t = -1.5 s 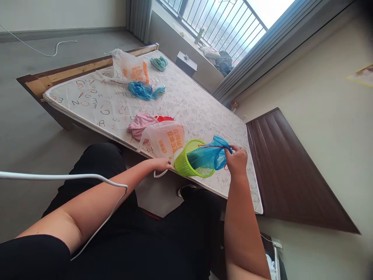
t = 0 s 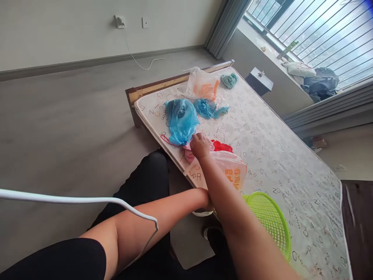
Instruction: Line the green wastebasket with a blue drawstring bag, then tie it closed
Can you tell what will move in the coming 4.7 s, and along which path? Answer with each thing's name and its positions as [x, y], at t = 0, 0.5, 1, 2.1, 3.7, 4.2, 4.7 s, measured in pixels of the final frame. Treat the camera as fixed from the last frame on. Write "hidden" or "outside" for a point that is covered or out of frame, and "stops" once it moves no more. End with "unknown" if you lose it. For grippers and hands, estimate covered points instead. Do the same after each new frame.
green mesh wastebasket: hidden [260, 213] [258, 225] hidden [254, 258] [258, 244] [261, 218]
pink cloth: [190, 152] [241, 159] outside hidden [234, 241] [246, 229] [259, 216]

